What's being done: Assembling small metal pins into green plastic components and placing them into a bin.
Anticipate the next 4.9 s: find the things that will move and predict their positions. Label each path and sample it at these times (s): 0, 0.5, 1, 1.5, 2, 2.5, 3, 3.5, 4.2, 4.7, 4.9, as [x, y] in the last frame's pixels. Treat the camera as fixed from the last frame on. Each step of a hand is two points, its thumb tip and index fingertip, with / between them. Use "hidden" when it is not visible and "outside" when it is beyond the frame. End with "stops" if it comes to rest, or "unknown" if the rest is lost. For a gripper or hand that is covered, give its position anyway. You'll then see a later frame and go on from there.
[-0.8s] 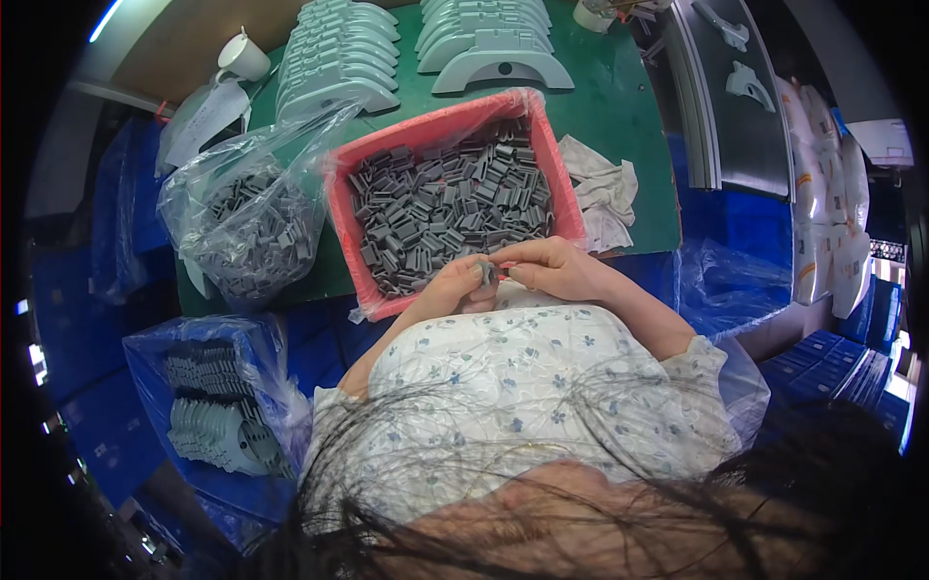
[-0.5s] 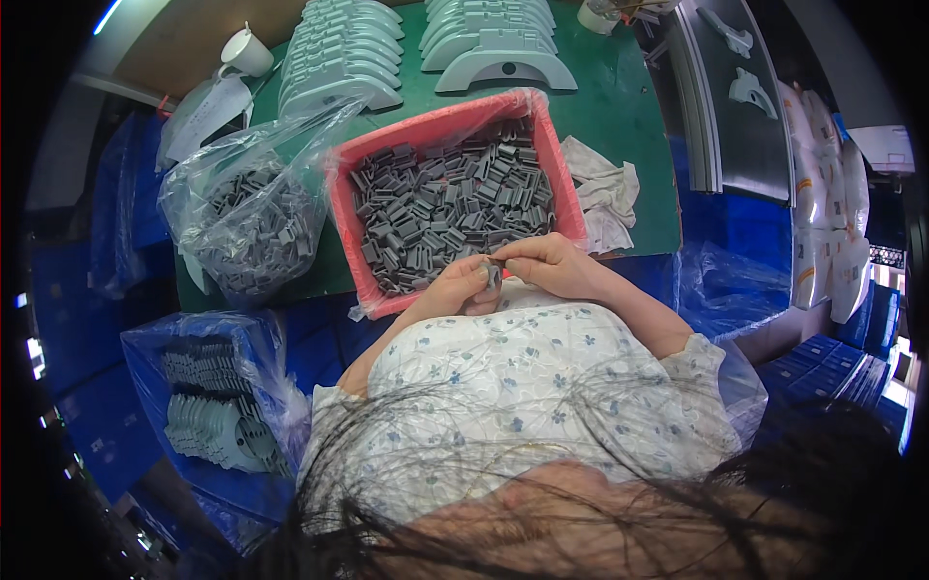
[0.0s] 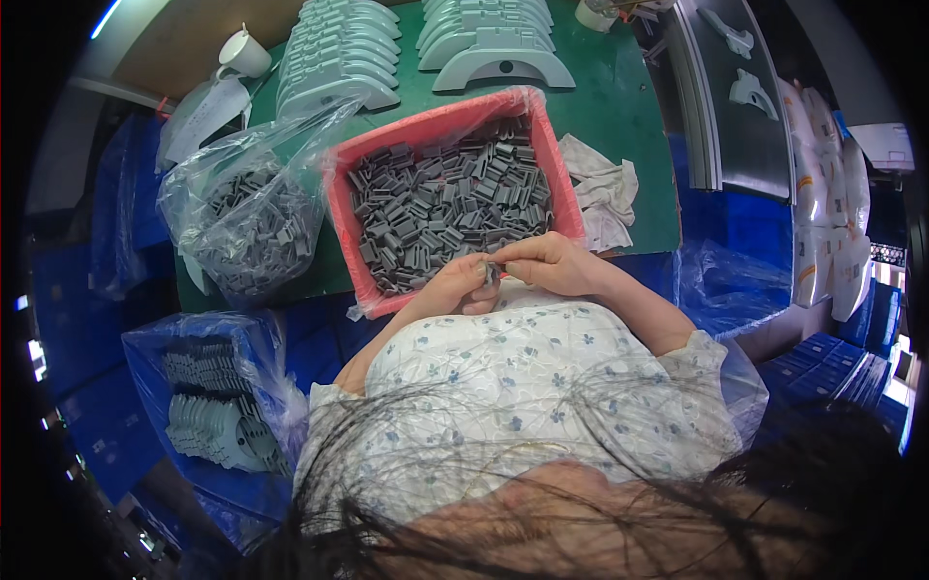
small grey plastic clip: [491, 273] [513, 270] [545, 276] [507, 266] [502, 283] [495, 276] hidden hidden hidden hidden hidden
thin black trimming knife: [502, 264] [519, 235] [545, 261] [520, 260] [498, 266] [497, 261] [561, 251] [582, 189] hidden hidden hidden
pale green arched plastic part: [749, 88] [749, 88] [749, 88] [749, 88] [749, 88] [749, 88] [749, 88] [749, 88] [791, 134] [808, 132] [811, 116]
left hand: [482, 264]/[501, 269] [508, 266]/[521, 273] [541, 269]/[553, 265] [502, 260]/[515, 261] [495, 274]/[507, 278] [487, 265]/[502, 268] [248, 165]/[245, 155] [487, 189]/[504, 165] [620, 208]/[624, 186] [689, 134]/[678, 132] [676, 134]/[672, 138]
right hand: [512, 269]/[490, 259] [530, 240]/[515, 238] [543, 263]/[539, 269] [533, 264]/[513, 254] [510, 270]/[495, 267] [507, 267]/[494, 264] [559, 209]/[543, 221] [587, 203]/[583, 178] [733, 133]/[752, 125] [710, 177]/[705, 146] [714, 88]/[713, 79]

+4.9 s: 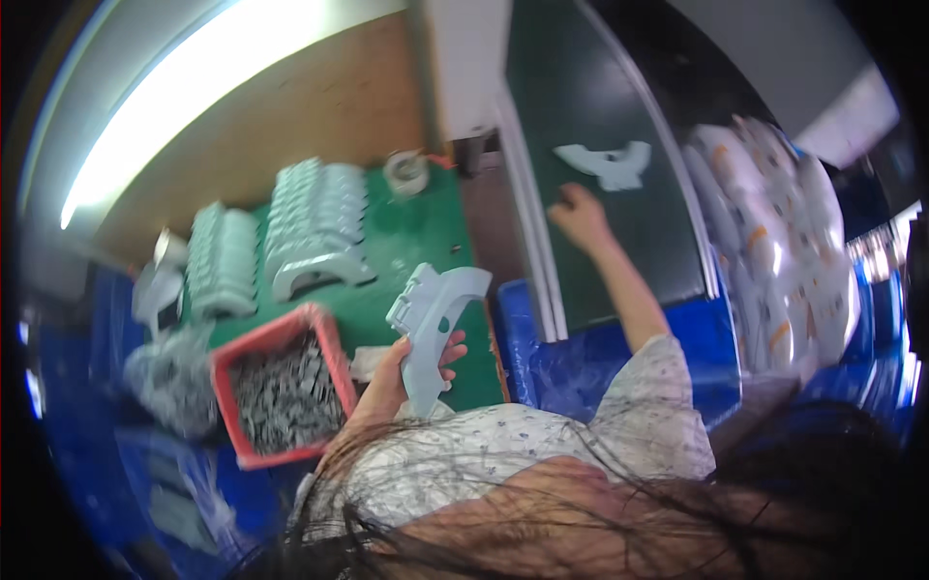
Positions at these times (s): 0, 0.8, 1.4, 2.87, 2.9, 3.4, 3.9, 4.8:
thin black trimming knife: hidden hidden [369, 342] [393, 391] [393, 392] hidden hidden [368, 376]
pale green arched plastic part: [433, 322] [277, 353] [227, 330] [216, 301] [217, 303] [223, 296] stops
pale green arched plastic part: [611, 167] [417, 276] [337, 342] [337, 342] [337, 342] [366, 341] [367, 310] [292, 395]
left hand: [406, 336]/[443, 322] [288, 386]/[311, 346] [252, 357]/[251, 326] [209, 306]/[208, 292] [211, 306]/[206, 289] [214, 297]/[193, 273] [266, 367]/[261, 338] [318, 390]/[330, 378]
right hand: [556, 214]/[560, 200] [424, 287]/[427, 235] [342, 317]/[349, 300] [380, 381]/[389, 366] [381, 382]/[390, 366] [407, 358]/[419, 335] [411, 351]/[414, 314] [372, 386]/[368, 365]

